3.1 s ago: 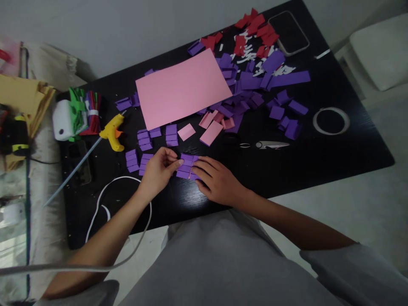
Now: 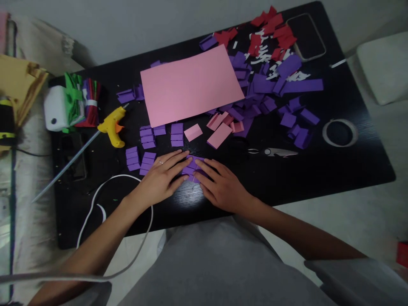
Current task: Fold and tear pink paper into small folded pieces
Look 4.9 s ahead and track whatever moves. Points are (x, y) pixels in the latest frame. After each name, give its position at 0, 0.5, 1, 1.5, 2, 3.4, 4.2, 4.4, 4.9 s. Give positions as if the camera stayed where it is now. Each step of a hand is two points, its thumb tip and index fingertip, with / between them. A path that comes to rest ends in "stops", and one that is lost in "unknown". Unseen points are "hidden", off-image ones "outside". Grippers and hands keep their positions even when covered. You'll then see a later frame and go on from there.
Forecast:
purple folded-paper block panel with pink backing: (193, 167) (194, 168) (194, 168) (194, 169) (193, 169) (196, 165) (187, 165) (188, 161) (182, 167)
left hand: (187, 178)/(194, 159) (187, 177)/(195, 165) (186, 178)/(194, 164) (185, 182)/(193, 176) (185, 189)/(197, 176) (191, 178)/(196, 162) (187, 172)/(183, 164) (188, 172)/(184, 157) (178, 161)/(173, 156)
right hand: (201, 185)/(192, 174) (201, 185)/(192, 173) (201, 185)/(192, 172) (200, 184)/(192, 171) (199, 184)/(192, 168) (200, 171)/(196, 163) (183, 160)/(185, 154) (186, 155)/(188, 150) (184, 168)/(189, 160)

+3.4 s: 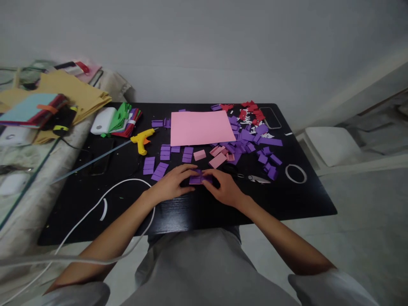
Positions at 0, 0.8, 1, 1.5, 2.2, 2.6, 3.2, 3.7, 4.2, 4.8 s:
purple folded-paper block panel with pink backing: (200, 177) (195, 175) (196, 172) (190, 176) (192, 176) (192, 171) (198, 176) (199, 175) (205, 176) (197, 176)
left hand: (194, 187)/(200, 175) (195, 179)/(191, 174) (195, 179)/(192, 170) (190, 170)/(184, 168) (191, 173)/(187, 173) (186, 173)/(186, 172) (183, 172)/(186, 164) (188, 175)/(189, 166) (182, 165)/(180, 160) (187, 170)/(185, 172)
right hand: (203, 181)/(201, 176) (194, 169)/(194, 167) (196, 166)/(197, 165) (193, 175)/(196, 172) (193, 175)/(197, 172) (202, 163)/(196, 171) (199, 171)/(201, 165) (202, 167)/(205, 168) (201, 173)/(206, 164) (201, 165)/(200, 165)

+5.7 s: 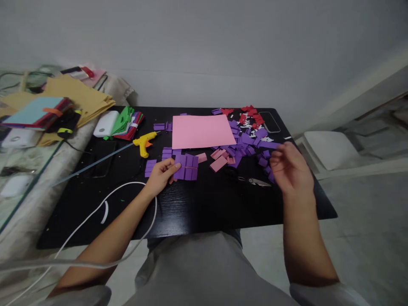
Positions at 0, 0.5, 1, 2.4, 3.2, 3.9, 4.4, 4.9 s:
purple folded-paper block panel with pink backing: (186, 167) (194, 175) (200, 183) stops
pink paper sheet: (202, 132) (202, 132) (202, 132) (202, 132) (202, 130) (200, 121) (203, 135) (300, 38)
pink paper sheet stack: hidden hidden hidden hidden hidden (213, 119) (207, 130) (207, 130)
left hand: (182, 164)/(175, 172) (190, 174)/(185, 167) (191, 192)/(199, 186) (188, 181)/(188, 185) (174, 169)/(174, 187) (179, 169)/(176, 185) stops
right hand: (277, 148)/(277, 146) (198, 177)/(202, 165) (205, 194)/(199, 184) (203, 198)/(198, 186) (212, 150)/(207, 139) (216, 128)/(214, 132) (217, 147)/(215, 147) (289, 93)/(289, 96)

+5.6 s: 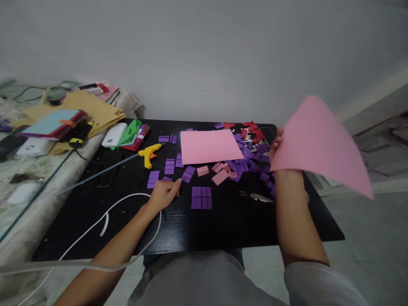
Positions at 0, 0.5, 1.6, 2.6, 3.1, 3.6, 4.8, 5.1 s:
pink paper sheet: (294, 125) (294, 154) (201, 136) (204, 188) (207, 154) (206, 158) (201, 160) (201, 160)
left hand: (182, 181)/(178, 197) (182, 179)/(179, 196) (182, 141)/(181, 126) (199, 157)/(203, 160) (192, 139)/(190, 133) (198, 145)/(192, 135) (195, 147)/(198, 138) (195, 147)/(200, 139)

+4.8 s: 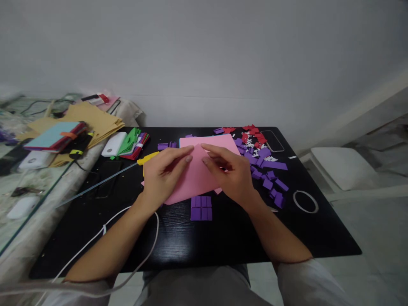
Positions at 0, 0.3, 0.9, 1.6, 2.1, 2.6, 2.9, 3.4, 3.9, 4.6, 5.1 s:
pink paper sheet: (193, 174) (193, 175) (193, 175) (190, 178) (191, 178) (191, 178) (191, 178) (188, 174) (183, 178) (182, 184) (193, 206)
left hand: (190, 158)/(193, 148) (190, 158)/(194, 150) (190, 159)/(191, 152) (191, 159)/(190, 161) (191, 158)/(190, 150) (190, 158)/(191, 153) (192, 158)/(191, 157) (182, 151)/(181, 153) (166, 142)/(166, 144) (162, 140)/(161, 143) (178, 156)/(179, 153)
right hand: (204, 160)/(200, 144) (203, 160)/(199, 146) (202, 162)/(198, 148) (200, 163)/(192, 155) (201, 163)/(192, 154) (202, 162)/(193, 154) (201, 163)/(191, 155) (203, 165)/(199, 152) (215, 152)/(216, 148) (213, 148)/(215, 150) (204, 163)/(206, 152)

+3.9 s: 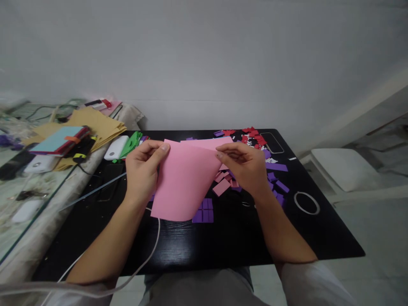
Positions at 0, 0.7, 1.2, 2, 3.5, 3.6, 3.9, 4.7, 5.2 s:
pink paper sheet: (185, 180) (184, 186) (194, 207) (195, 171) (198, 175) (198, 174) (197, 175) (198, 174) (196, 170)
left hand: (167, 145)/(168, 147) (164, 143)/(163, 146) (180, 158)/(180, 156) (156, 147)/(155, 153) (183, 156)/(181, 150) (183, 156)/(181, 149) (182, 155)/(180, 151) (182, 155)/(180, 151) (176, 150)/(174, 147)
right hand: (216, 154)/(216, 150) (213, 151)/(216, 152) (205, 165)/(206, 155) (226, 156)/(231, 144) (219, 151)/(219, 156) (222, 148)/(221, 153) (223, 147)/(222, 152) stops

